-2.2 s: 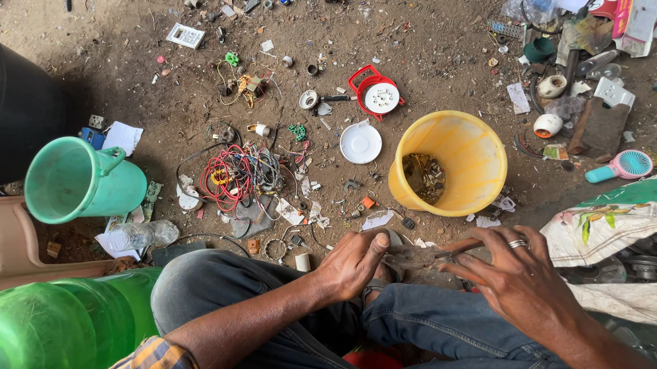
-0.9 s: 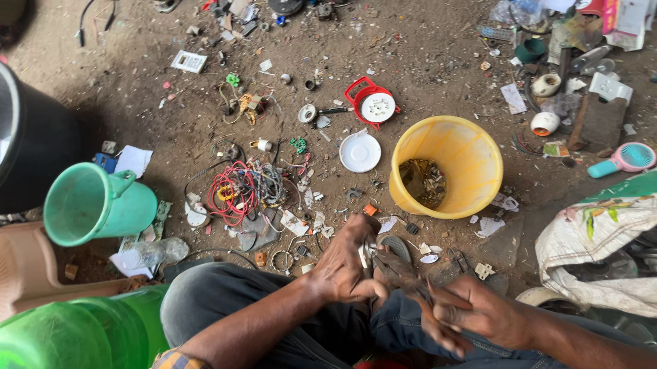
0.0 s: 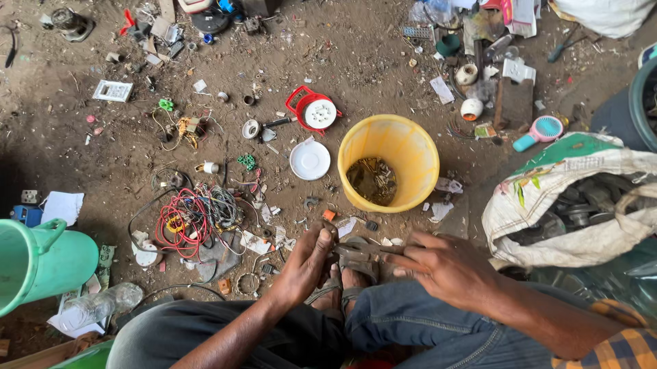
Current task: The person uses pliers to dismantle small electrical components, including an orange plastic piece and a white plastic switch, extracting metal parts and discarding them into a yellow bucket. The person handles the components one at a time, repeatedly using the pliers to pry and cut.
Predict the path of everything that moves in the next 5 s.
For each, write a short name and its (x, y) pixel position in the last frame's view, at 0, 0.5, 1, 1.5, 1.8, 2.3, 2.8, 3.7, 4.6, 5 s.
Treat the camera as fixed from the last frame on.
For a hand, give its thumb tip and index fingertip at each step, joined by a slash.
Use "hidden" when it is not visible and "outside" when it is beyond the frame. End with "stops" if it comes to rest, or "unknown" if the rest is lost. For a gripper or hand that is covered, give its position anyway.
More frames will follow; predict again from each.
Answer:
rusty pliers with orange handles: (382, 254) (391, 249) (390, 248) (393, 246) (393, 247) (398, 234) (398, 252) (387, 281) (396, 271) (392, 274)
small white plastic switch: (333, 244) (332, 236) (337, 233) (339, 234) (338, 233) (339, 236) (335, 240) hidden (333, 267) (336, 270)
left hand: (326, 230)/(335, 223) (321, 238)/(340, 249) (337, 245)/(340, 224) (338, 248)/(340, 227) (336, 243)/(346, 233) (335, 255)/(339, 225) (321, 275)/(334, 235) (343, 284)/(332, 294) (331, 250)/(337, 255) (335, 257)/(335, 245)
right hand: (407, 275)/(389, 259) (404, 276)/(394, 253) (407, 276)/(391, 251) (414, 272)/(390, 245) (410, 274)/(395, 249) (387, 248)/(366, 236) (433, 271)/(412, 258) (412, 288)/(421, 270) (420, 285)/(404, 268) (414, 288)/(402, 278)

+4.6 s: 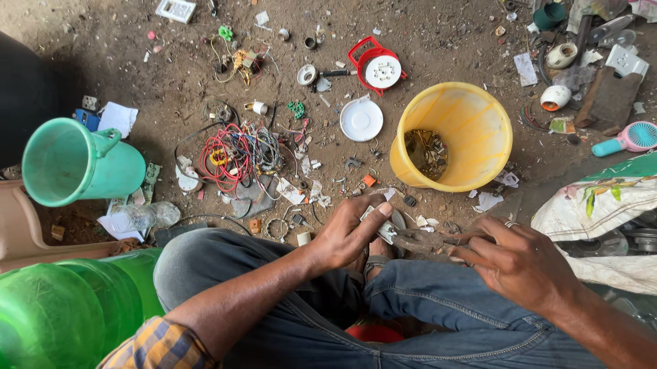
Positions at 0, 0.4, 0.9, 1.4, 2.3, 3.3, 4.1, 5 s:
rusty pliers with orange handles: (443, 246) (438, 248) (433, 246) (436, 232) (436, 229) (426, 234) (428, 235) (433, 234)
small white plastic switch: (382, 225) (381, 230) (379, 226) (374, 219) (375, 231) (373, 227) hidden (369, 230)
left hand: (386, 208)/(387, 215) (383, 217)/(384, 205) (375, 216)/(377, 193) (378, 195)/(381, 199) (377, 194)/(363, 225) (365, 185)/(366, 221) (369, 176)/(367, 209) (361, 184)/(371, 218)
right hand: (468, 266)/(454, 244) (460, 267)/(450, 254) (462, 269)/(441, 251) (454, 264)/(439, 241) (467, 258)/(448, 236) (449, 260)/(434, 239) (445, 259)/(428, 239) (454, 260)/(447, 238)

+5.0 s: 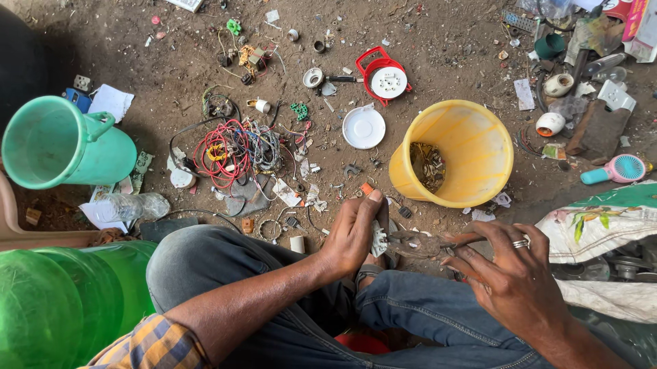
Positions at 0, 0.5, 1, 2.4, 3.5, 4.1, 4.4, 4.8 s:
rusty pliers with orange handles: (439, 247) (432, 250) (429, 248) (478, 228) (473, 234) (470, 237) (468, 236) (463, 239)
small white plastic switch: (378, 239) (377, 235) (376, 230) (393, 209) (411, 206) stops
left hand: (374, 192)/(379, 226) (368, 195)/(376, 225) (363, 203)/(372, 219) (386, 190)/(399, 198) (417, 225)/(416, 174) (403, 202)/(423, 196) (402, 203)/(421, 193) (414, 213)/(421, 192)
right hand: (459, 274)/(453, 252) (449, 280)/(441, 257) (441, 275)/(447, 252) (476, 259)/(479, 240) (475, 266)/(466, 239) (482, 272)/(477, 252) (480, 272)/(472, 249) (474, 272)/(465, 245)

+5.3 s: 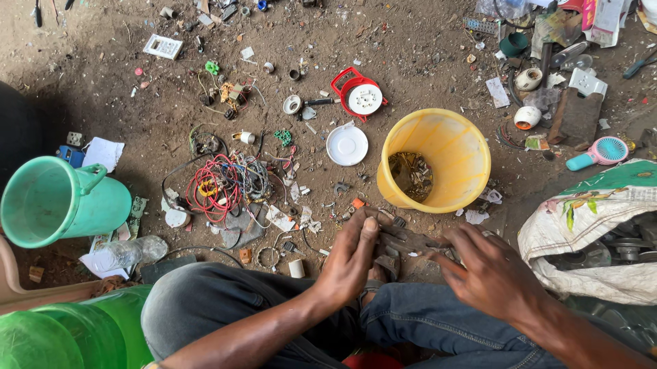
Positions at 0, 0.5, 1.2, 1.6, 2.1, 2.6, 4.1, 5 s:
rusty pliers with orange handles: (429, 248) (413, 248) (439, 236) (412, 270) (421, 248) (423, 238) (417, 238) (422, 230)
small white plastic switch: hidden hidden (372, 235) (347, 228) (350, 232) (354, 226) (359, 238) (363, 217)
left hand: (373, 223)/(388, 228) (364, 219)/(364, 247) (391, 249)/(374, 212) (335, 191)/(357, 234) (329, 193)/(357, 224) (339, 222)/(359, 219) (346, 232)/(368, 226) (378, 225)/(373, 192)
right hand: (444, 269)/(431, 254) (422, 260)/(434, 239) (449, 252)/(450, 230) (431, 277)/(435, 260) (443, 269)/(431, 256) (439, 268)/(432, 249) (442, 261)/(442, 235) (417, 245)/(415, 227)

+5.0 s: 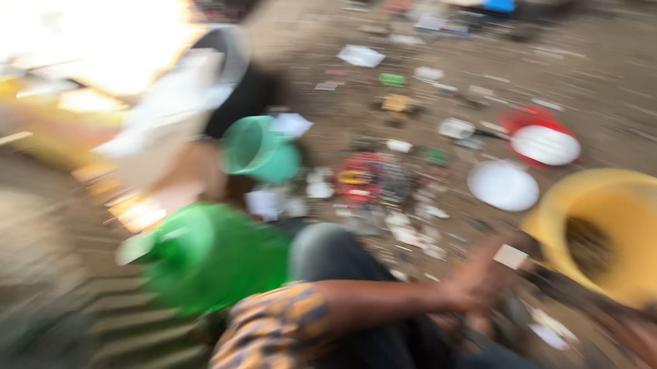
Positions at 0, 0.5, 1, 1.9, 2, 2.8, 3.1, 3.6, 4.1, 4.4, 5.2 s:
rusty pliers with orange handles: (585, 302) (584, 296) (583, 290) (601, 302) (602, 303) (596, 301) (587, 300) (576, 306) (550, 308) (544, 308) (573, 295)
small white plastic switch: (510, 257) (513, 239) (512, 245) (514, 263) (511, 264) (521, 268) (517, 268) (517, 270) hidden hidden (485, 246)
left hand: (525, 273)/(533, 238) (521, 235)/(528, 254) (534, 255)/(531, 242) (519, 278)/(525, 255) (517, 278)/(521, 255) (510, 275)/(525, 257) (514, 280)/(520, 260) (512, 286)/(520, 260) (505, 244)/(479, 268) (502, 241)/(479, 266) (483, 212)/(496, 240)

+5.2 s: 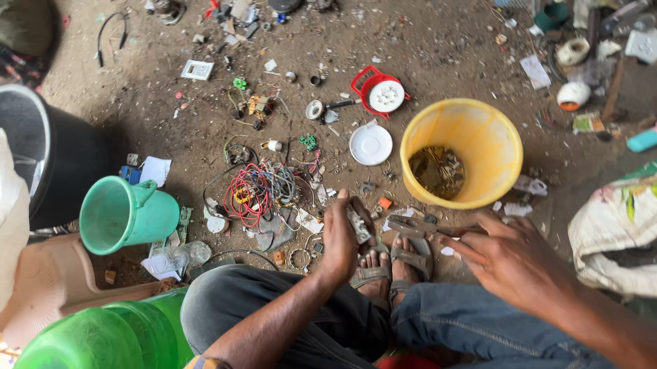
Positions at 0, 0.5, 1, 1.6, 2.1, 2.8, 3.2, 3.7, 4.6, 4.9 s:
rusty pliers with orange handles: (436, 231) (420, 229) (419, 232) (419, 234) (416, 237) (421, 241) (421, 248) (414, 225) (420, 230) (444, 216)
small white plastic switch: (357, 225) (353, 218) (343, 228) (346, 232) (347, 232) (355, 228) hidden hidden (366, 222) hidden
left hand: (342, 197)/(364, 215) (333, 214)/(359, 211) (339, 232)/(352, 216) (350, 242)/(350, 218) (351, 243)/(353, 220) (353, 228)/(360, 223) (362, 228)/(361, 233) (349, 187)/(359, 210) (351, 192)/(366, 214) (348, 183)/(367, 212)
right hand: (466, 262)/(443, 244) (454, 264)/(433, 234) (462, 262)/(448, 234) (458, 266)/(445, 234) (462, 267)/(432, 240) (452, 268)/(453, 238) (441, 270)/(446, 242) (433, 247)/(428, 221) (457, 250)/(447, 221) (475, 237)/(447, 221)

